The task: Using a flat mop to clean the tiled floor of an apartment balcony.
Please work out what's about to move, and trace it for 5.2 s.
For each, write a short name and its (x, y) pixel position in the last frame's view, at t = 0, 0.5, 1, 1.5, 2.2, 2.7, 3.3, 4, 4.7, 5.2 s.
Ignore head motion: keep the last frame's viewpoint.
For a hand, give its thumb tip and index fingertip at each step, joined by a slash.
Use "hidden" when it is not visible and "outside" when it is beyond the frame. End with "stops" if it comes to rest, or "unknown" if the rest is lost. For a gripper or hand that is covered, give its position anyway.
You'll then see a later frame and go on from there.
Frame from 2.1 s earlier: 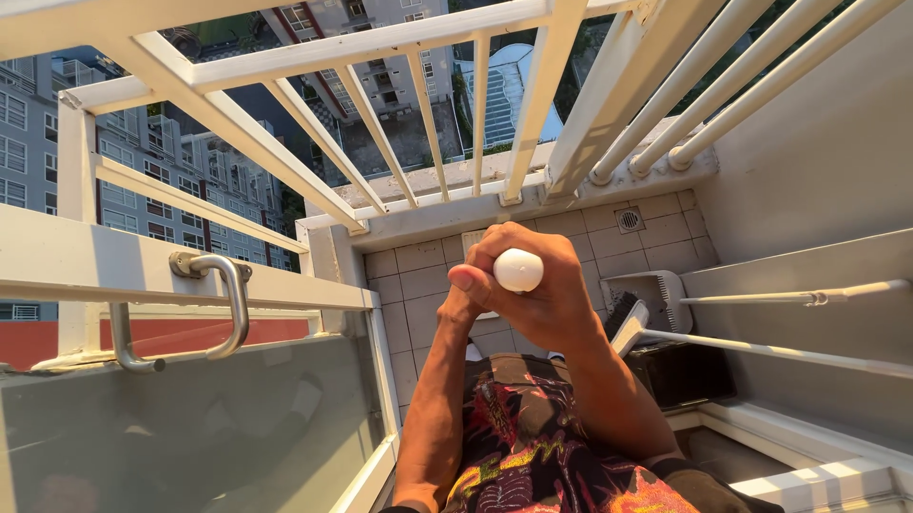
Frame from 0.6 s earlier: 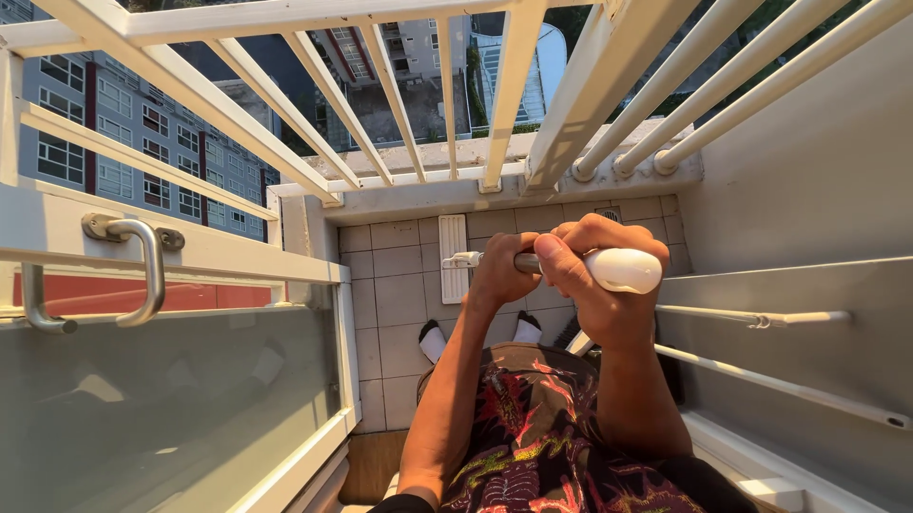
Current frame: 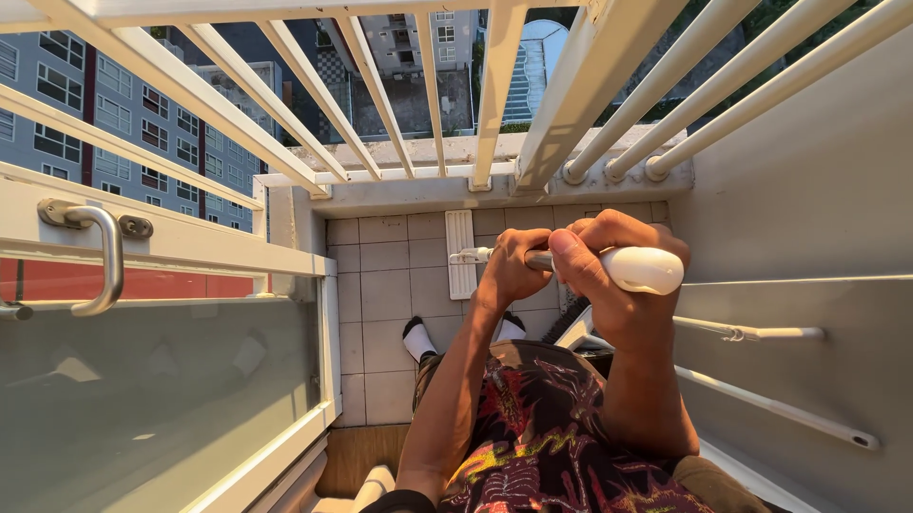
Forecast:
white flat mop with metal pole: (539, 259) (559, 259) (569, 265) (582, 269) (581, 279) (535, 285) (490, 292) (464, 287) (428, 281) (407, 280)
left hand: (556, 254)/(548, 254) (580, 259)/(570, 255) (591, 261)/(587, 256) (606, 262)/(599, 251) (587, 273)/(581, 263) (552, 264)/(541, 271) (516, 268)/(505, 272) (491, 279)/(485, 267) (464, 275)/(457, 264) (461, 278)/(449, 273)
right hand: (559, 233)/(576, 265) (586, 235)/(600, 262) (590, 245)/(608, 267) (586, 250)/(607, 271) (531, 264)/(553, 280) (465, 292)/(493, 291) (402, 293)/(432, 292) (358, 293)/(398, 287) (331, 289)/(367, 283) (356, 296)/(390, 290)

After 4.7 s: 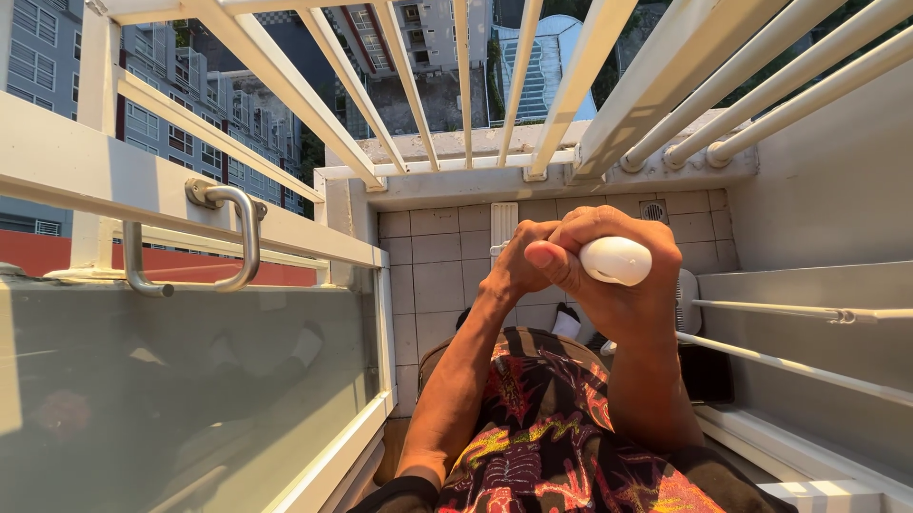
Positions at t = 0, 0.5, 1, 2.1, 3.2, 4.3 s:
white flat mop with metal pole: (571, 255) (553, 253) (600, 253) (702, 242) (783, 237) (767, 247)
left hand: (578, 254)/(569, 244) (580, 257)/(564, 252) (606, 249)/(599, 245) (685, 233)/(669, 238) (767, 228)/(744, 235) (748, 269)/(749, 244)
right hand: (531, 253)/(559, 247) (567, 256)/(590, 252) (645, 242)/(664, 262) (793, 226)/(822, 247) (905, 217)/(909, 234) (827, 243)/(855, 262)

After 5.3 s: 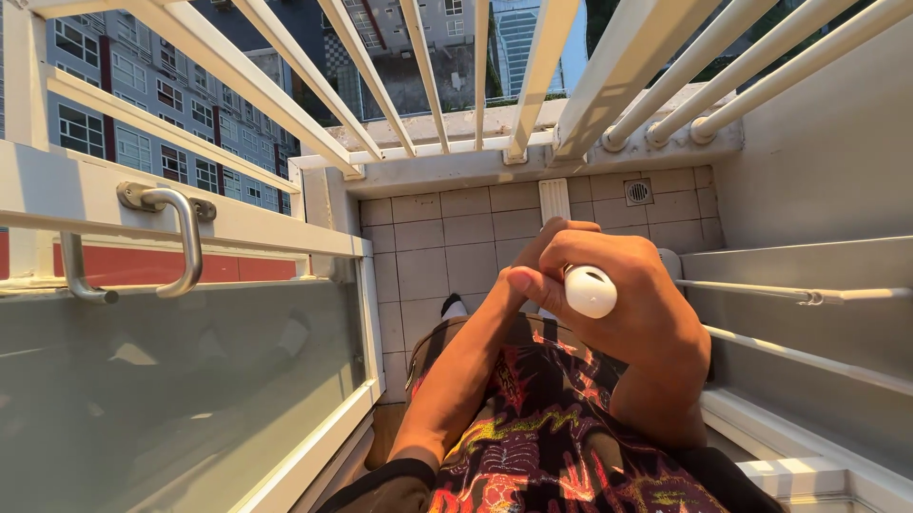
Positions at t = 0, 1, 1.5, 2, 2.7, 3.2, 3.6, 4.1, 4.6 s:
white flat mop with metal pole: (578, 276) (526, 258) (512, 257) (525, 261) (537, 256) (541, 247) (556, 244) (596, 241) (641, 239)
left hand: (595, 266)/(580, 259) (549, 256)/(543, 248) (544, 260)/(553, 237) (548, 260)/(539, 254) (542, 258)/(538, 252) (565, 225)/(551, 228) (568, 208)/(550, 236) (604, 208)/(584, 235) (649, 208)/(629, 231)
right hand: (514, 283)/(546, 280) (476, 284)/(505, 272) (484, 291)/(512, 277) (519, 298)/(547, 283) (558, 273)/(578, 273) (596, 260)/(599, 263) (584, 221)/(628, 256) (636, 219)/(677, 256) (687, 220)/(727, 256)

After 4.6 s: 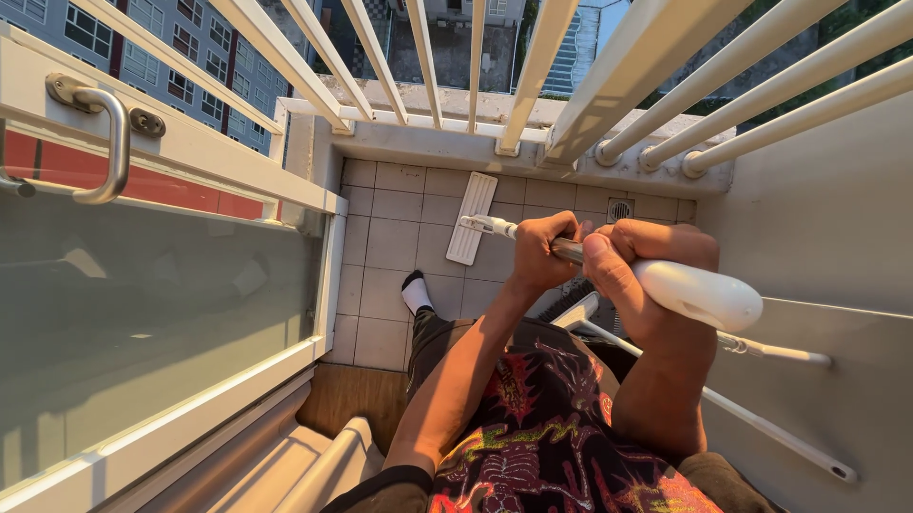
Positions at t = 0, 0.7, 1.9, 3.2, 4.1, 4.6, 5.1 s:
white flat mop with metal pole: (566, 249) (599, 262) (577, 255) (466, 224) (390, 206) (360, 204) (347, 197)
left hand: (591, 223)/(568, 241) (629, 261)/(613, 250) (590, 265)/(576, 250) (492, 219)/(474, 219) (438, 208)/(427, 204) (415, 201)/(403, 199) (396, 193)/(387, 189)
right hand: (593, 237)/(623, 281) (621, 268)/(634, 282) (550, 259)/(584, 279) (358, 220)/(392, 221) (249, 197)/(278, 197) (207, 204)/(242, 199) (193, 201)/(237, 197)

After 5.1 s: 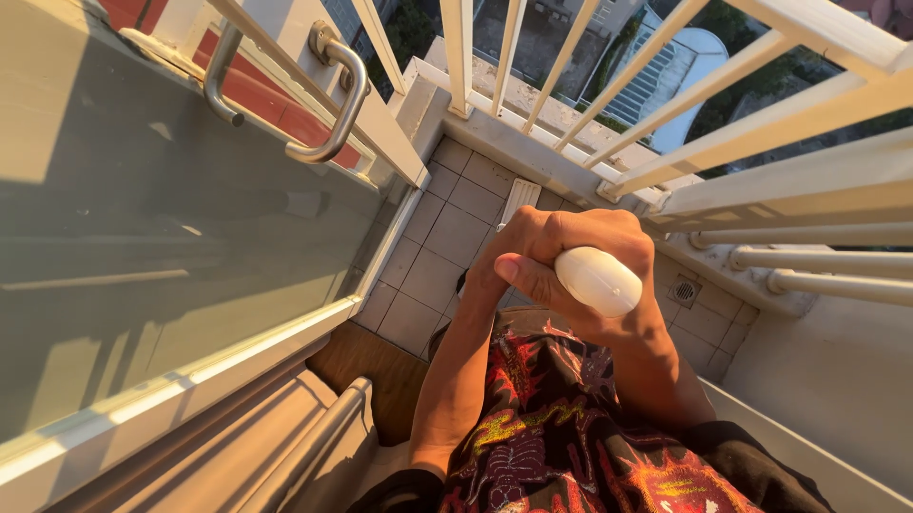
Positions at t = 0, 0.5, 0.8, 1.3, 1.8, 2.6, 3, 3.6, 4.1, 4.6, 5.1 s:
white flat mop with metal pole: (571, 264) (650, 249) (668, 226) (702, 226) (770, 260) (701, 279) (645, 320) (606, 362) (599, 366) (604, 299) (624, 275)
left hand: (575, 250)/(562, 239) (628, 230)/(606, 222) (655, 220)/(625, 219) (687, 224)/(660, 220) (718, 221)/(682, 218) (643, 240)/(630, 250) (598, 282)/(598, 278) (562, 319)/(561, 321) (577, 320)/(554, 313) (575, 285)/(555, 285) (603, 257)/(576, 246)
right hand: (499, 261)/(549, 276) (635, 264)/(695, 266) (741, 280)/(796, 254) (828, 300)/(870, 248) (783, 327)/(834, 280) (727, 347)/(777, 317) (662, 408)/(708, 363) (613, 472)/(661, 430) (611, 480)/(648, 456) (626, 381)/(669, 353) (716, 305)/(752, 279)

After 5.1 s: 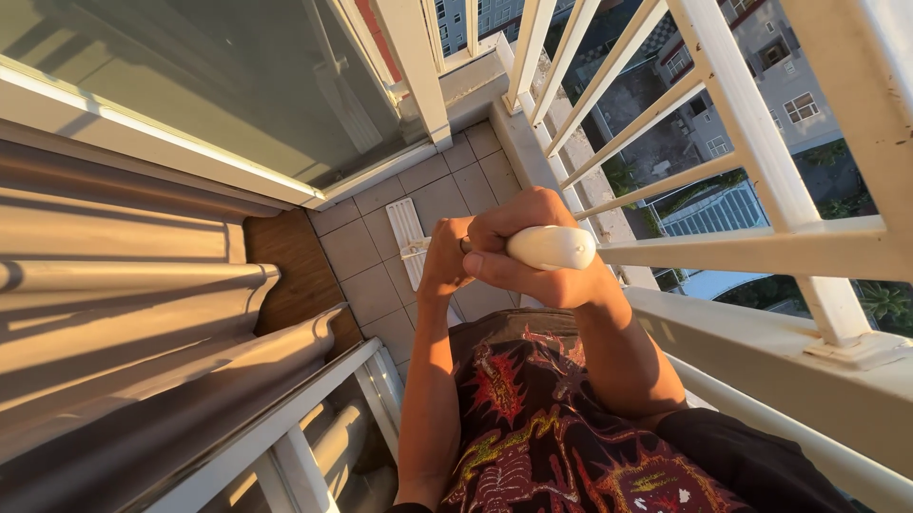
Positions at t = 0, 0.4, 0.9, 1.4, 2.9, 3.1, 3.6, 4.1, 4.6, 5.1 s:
white flat mop with metal pole: (469, 245) (524, 235) (571, 237) (594, 255) (486, 290) (465, 298) (423, 317) (391, 330) stops
left hand: (488, 247)/(474, 224) (529, 236)/(510, 229) (553, 236)/(529, 230) (578, 232)/(564, 216) (532, 251)/(520, 239) (512, 258)/(503, 245) (479, 272)/(467, 261) (454, 291)/(444, 271) (420, 294)/(415, 290) (423, 299)/(408, 308)
right hand: (475, 264)/(520, 267) (543, 248)/(589, 251) (575, 244)/(626, 240) (588, 265)/(620, 259) (430, 346)/(463, 339) (401, 353)/(441, 345) (345, 378)/(394, 365) (305, 390)/(352, 374) (294, 379)/(333, 360) (293, 383)/(333, 370)

